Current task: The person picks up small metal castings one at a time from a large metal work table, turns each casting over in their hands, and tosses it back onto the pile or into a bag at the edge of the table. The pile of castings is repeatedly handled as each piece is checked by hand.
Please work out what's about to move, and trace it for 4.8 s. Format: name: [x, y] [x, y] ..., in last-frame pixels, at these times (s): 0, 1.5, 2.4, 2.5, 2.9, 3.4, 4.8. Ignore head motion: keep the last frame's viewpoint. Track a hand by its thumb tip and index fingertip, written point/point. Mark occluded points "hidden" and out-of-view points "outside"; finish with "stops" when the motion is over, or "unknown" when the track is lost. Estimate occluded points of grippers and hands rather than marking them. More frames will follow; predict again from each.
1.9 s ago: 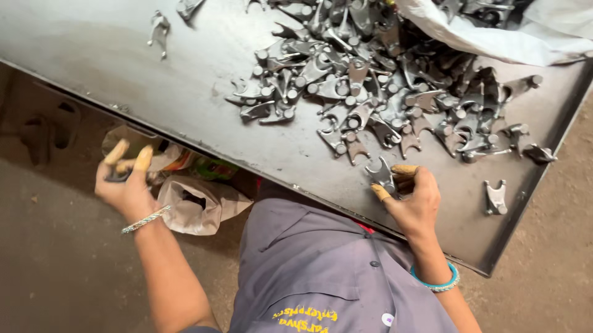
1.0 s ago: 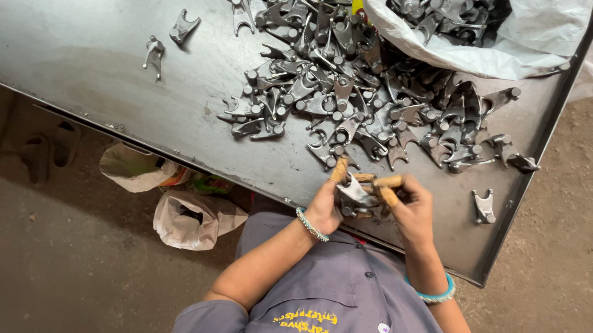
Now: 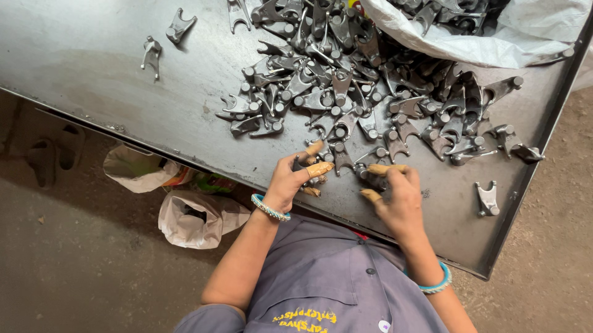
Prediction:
forked metal casting: [372, 178] [340, 194] [327, 193] [331, 193] [345, 205] [314, 203] [326, 213]
forked metal casting: [372, 154] [377, 166] [390, 186] [399, 186] [365, 197] [333, 186] hidden
forked metal casting: [396, 145] [396, 145] [396, 145] [396, 145] [396, 145] [395, 156] [361, 191]
forked metal casting: hidden hidden [409, 130] [409, 130] [409, 130] [409, 130] [385, 146]
left hand: [322, 167]/[323, 160] [343, 167]/[365, 167] [330, 168]/[350, 167] [336, 169]/[355, 165] [349, 166]/[378, 170] [326, 169]/[345, 156] [341, 175]/[365, 173]
right hand: [367, 191]/[379, 170] [384, 175]/[386, 154] [397, 193]/[405, 180] [409, 190]/[407, 180] [394, 186]/[390, 178] [388, 160]/[396, 144] [381, 167]/[371, 141]

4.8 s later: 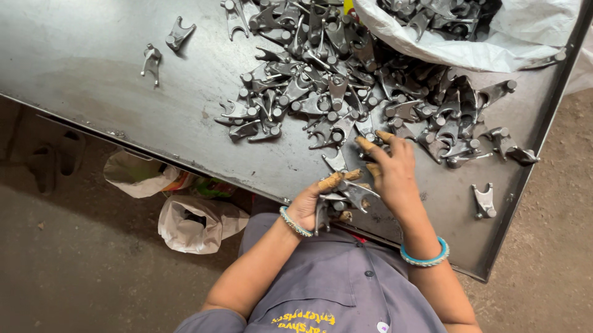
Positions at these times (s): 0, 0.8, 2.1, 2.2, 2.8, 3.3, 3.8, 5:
forked metal casting: [377, 146] [393, 185] hidden hidden hidden hidden hidden hidden
forked metal casting: [365, 127] [365, 127] hidden hidden [367, 128] [376, 167] [379, 180] [380, 193]
left hand: [334, 175]/[358, 173] [333, 170]/[354, 166] [394, 79]/[426, 78] [412, 6]/[451, 4] [300, 124]/[282, 73] [273, 162]/[254, 113] [319, 188]/[298, 141] [351, 176]/[341, 146]
right hand: [374, 167]/[364, 142] [408, 187]/[402, 165] [445, 171]/[457, 159] [438, 174]/[448, 161] [356, 164]/[362, 136] [376, 189]/[378, 179] [373, 193]/[395, 174] [389, 203]/[390, 195]

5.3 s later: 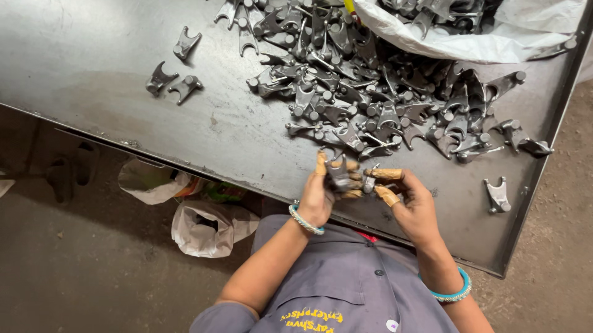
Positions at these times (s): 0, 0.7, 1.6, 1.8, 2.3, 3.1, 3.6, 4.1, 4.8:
forked metal casting: [368, 182] [391, 178] [336, 175] [341, 181] [360, 198] hidden hidden hidden hidden
forked metal casting: hidden [379, 143] [382, 170] [388, 166] [411, 180] [337, 188] [336, 184] [340, 188] [428, 4]
forked metal casting: hidden [368, 159] [368, 159] [368, 159] [368, 159] [368, 159] [389, 170] [408, 178] [416, 182]
left hand: [322, 156]/[347, 163] [326, 152]/[350, 161] [338, 153]/[335, 135] [346, 158]/[347, 144] [366, 180]/[373, 171] [330, 164]/[343, 170] [330, 163]/[345, 169] [336, 166]/[349, 173] outside
right hand: [379, 191]/[380, 175] [399, 187]/[405, 169] [366, 178]/[380, 161] [382, 186]/[394, 178] [432, 189]/[418, 177] [377, 180]/[391, 158] [397, 187]/[408, 165] [432, 180]/[414, 172] [452, 184]/[423, 180]

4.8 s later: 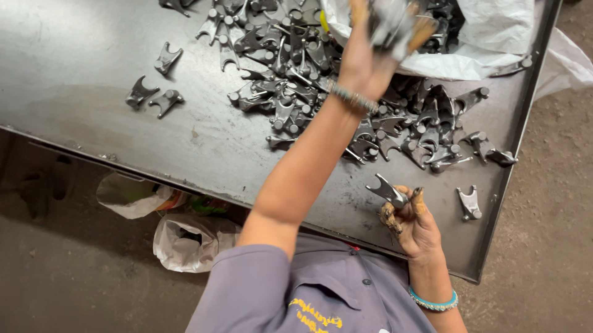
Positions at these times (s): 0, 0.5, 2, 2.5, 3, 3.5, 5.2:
forked metal casting: [387, 191] [367, 196] hidden hidden hidden hidden hidden
open woven sack with green print: [133, 195] [133, 195] [133, 195] [133, 195] [91, 167] [121, 178] [129, 165]
forked metal casting: hidden hidden [298, 169] [302, 177] [283, 155] [270, 150] hidden
left hand: outside [360, 186]/[354, 169] [87, 198]/[67, 197] [132, 198]/[124, 191] [85, 170]/[65, 160] [129, 202]/[125, 182] [73, 157]/[68, 159]
right hand: [422, 193]/[395, 190] [364, 208]/[380, 174] [299, 179]/[297, 156] [300, 183]/[298, 166] [278, 158]/[277, 142] [264, 153]/[266, 139] unknown

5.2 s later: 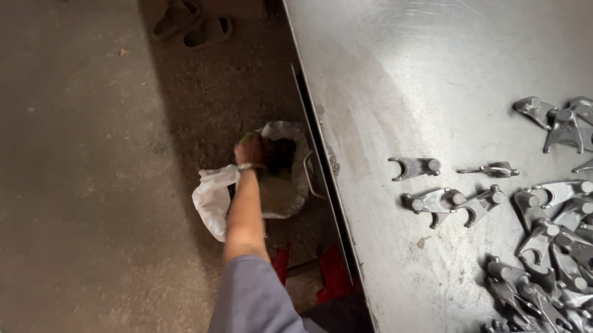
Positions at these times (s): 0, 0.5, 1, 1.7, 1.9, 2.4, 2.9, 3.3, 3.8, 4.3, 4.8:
open woven sack with green print: [280, 169] [267, 172] [263, 183] [277, 316] stops
forked metal casting: [491, 169] [491, 169] [491, 169] [448, 173] [436, 174] [403, 251] hidden hidden hidden hidden hidden
forked metal casting: [482, 203] [482, 203] [482, 203] [430, 200] [416, 199] [395, 275] hidden hidden hidden hidden hidden
forked metal casting: [434, 202] [434, 202] [434, 202] [415, 197] [409, 196] [384, 268] hidden hidden hidden hidden hidden
forked metal casting: [414, 167] [414, 167] [414, 167] [415, 224] [416, 245] [417, 315] outside stops
left hand: [263, 130]/[256, 124] [227, 137]/[229, 136] [233, 163]/[211, 148] [426, 320]/[536, 244] [466, 315]/[562, 280] outside outside outside outside outside outside

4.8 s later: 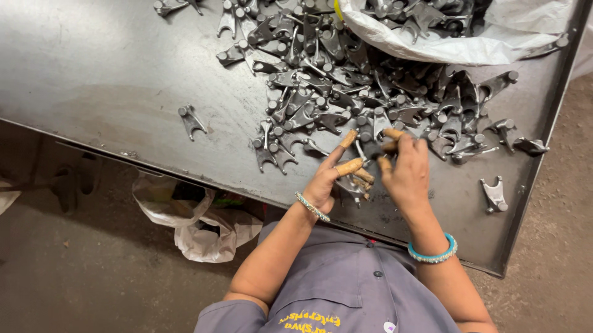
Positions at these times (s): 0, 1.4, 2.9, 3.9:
forked metal casting: [351, 187] [340, 201] hidden hidden
forked metal casting: [372, 148] [393, 186] [338, 192] hidden
forked metal casting: hidden [388, 164] [394, 172] [367, 190]
left hand: [355, 164]/[356, 136] [349, 170]/[361, 157] [340, 163]/[352, 148] [342, 164]/[368, 168]
right hand: [380, 161]/[388, 133] [412, 193]/[416, 167] [388, 182]/[411, 169] [392, 184]/[387, 175]

